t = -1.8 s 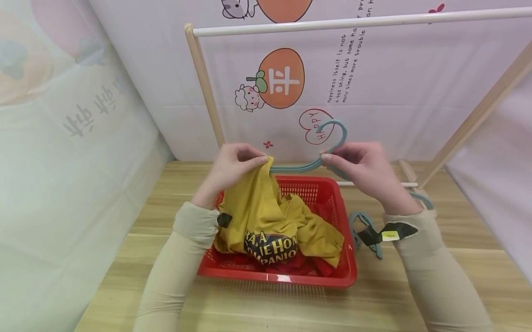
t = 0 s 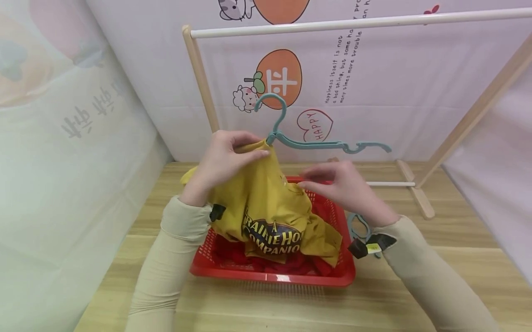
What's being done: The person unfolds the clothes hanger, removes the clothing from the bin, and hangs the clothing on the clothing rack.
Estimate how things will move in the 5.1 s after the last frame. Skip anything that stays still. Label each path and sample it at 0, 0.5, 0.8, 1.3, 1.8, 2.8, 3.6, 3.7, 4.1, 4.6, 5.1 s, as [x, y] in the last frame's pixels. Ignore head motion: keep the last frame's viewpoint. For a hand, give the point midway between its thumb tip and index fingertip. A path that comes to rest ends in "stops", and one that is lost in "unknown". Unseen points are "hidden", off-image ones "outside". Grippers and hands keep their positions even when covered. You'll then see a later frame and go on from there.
yellow printed T-shirt: [271, 214] [272, 212] [270, 212] [274, 205] [279, 205] [279, 208] [278, 211] [278, 211] [276, 205] [287, 190] [287, 192]
teal folding clothes hanger: [274, 136] [273, 137] [261, 136] [254, 147] [259, 151] [275, 149] [279, 150] [277, 149] [300, 136] [329, 108] [328, 111]
left hand: [273, 149] [271, 152] [261, 153] [253, 161] [255, 165] [271, 163] [274, 164] [273, 163] [244, 156] [201, 153] [207, 143]
right hand: [305, 180] [300, 189] [322, 188] [358, 166] [365, 159] [323, 153] [298, 160] [299, 164] [318, 154] [349, 129] [349, 132]

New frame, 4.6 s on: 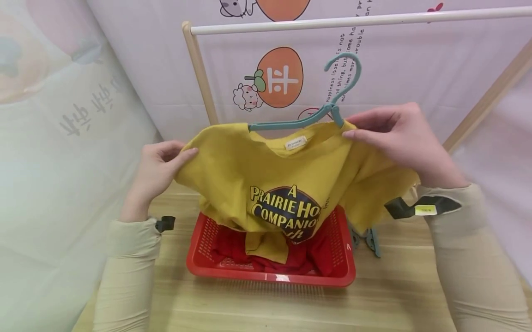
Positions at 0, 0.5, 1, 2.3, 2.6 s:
yellow printed T-shirt: [288, 190] [288, 192] [287, 206] [284, 195] [298, 186]
teal folding clothes hanger: [331, 107] [329, 110] [304, 130] [287, 100] [309, 88]
left hand: [201, 151] [206, 141] [248, 160] [231, 133] [253, 120]
right hand: [351, 129] [351, 132] [327, 149] [380, 131] [404, 126]

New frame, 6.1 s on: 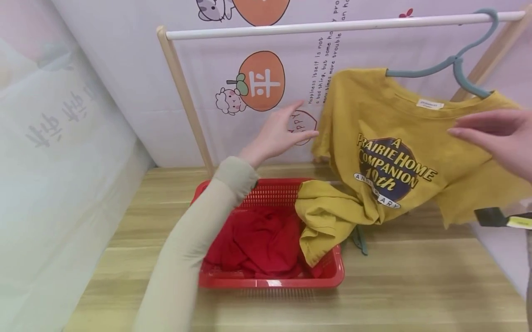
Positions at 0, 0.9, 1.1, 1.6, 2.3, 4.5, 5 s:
yellow printed T-shirt: [396, 159] [396, 159] [394, 155] [396, 154] [390, 154] [417, 152] [417, 152]
left hand: [316, 115] [220, 196] [214, 227] [208, 243] stops
right hand: [453, 128] [353, 189] [350, 194] [354, 189] [387, 118] [436, 205] [412, 188]

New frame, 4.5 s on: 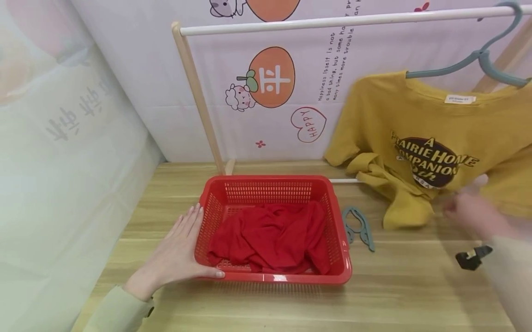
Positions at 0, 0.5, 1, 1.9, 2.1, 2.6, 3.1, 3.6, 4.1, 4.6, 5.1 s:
teal folding clothes hanger: [357, 226] [357, 226] [357, 226] [357, 226] [353, 223] [351, 225] [351, 226] [353, 216] [362, 188] [356, 169] [331, 167]
right hand: [447, 205] [422, 187] [380, 195] [367, 224] [366, 225] [364, 227] [364, 228] [371, 217] [381, 192] [375, 176] [350, 173]

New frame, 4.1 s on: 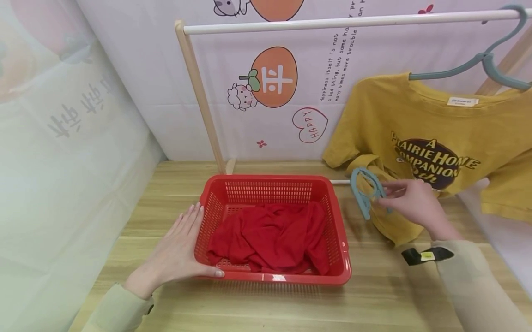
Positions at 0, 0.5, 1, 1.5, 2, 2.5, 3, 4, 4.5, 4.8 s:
teal folding clothes hanger: [367, 189] [361, 170] [337, 168] [306, 172] [284, 175] [280, 177] [279, 178] [278, 177] [280, 184] [284, 176]
right hand: [382, 193] [376, 177] [351, 174] [322, 176] [300, 178] [296, 180] [295, 180] [298, 174] [297, 184] [301, 176]

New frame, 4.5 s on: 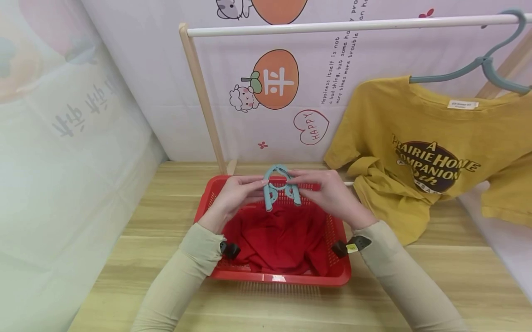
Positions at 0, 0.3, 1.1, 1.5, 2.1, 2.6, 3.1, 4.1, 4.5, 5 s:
teal folding clothes hanger: [281, 184] [285, 177] [283, 191] [282, 191] [284, 176] [285, 168] [286, 143] [291, 161] [290, 166] [287, 166]
left hand: [272, 179] [274, 177] [283, 181] [273, 175] [251, 169] [246, 167] [255, 170] [254, 175] stops
right hand: [298, 185] [302, 177] [297, 182] [308, 180] [328, 162] [336, 157] [337, 153] [323, 176] [324, 183] [327, 179]

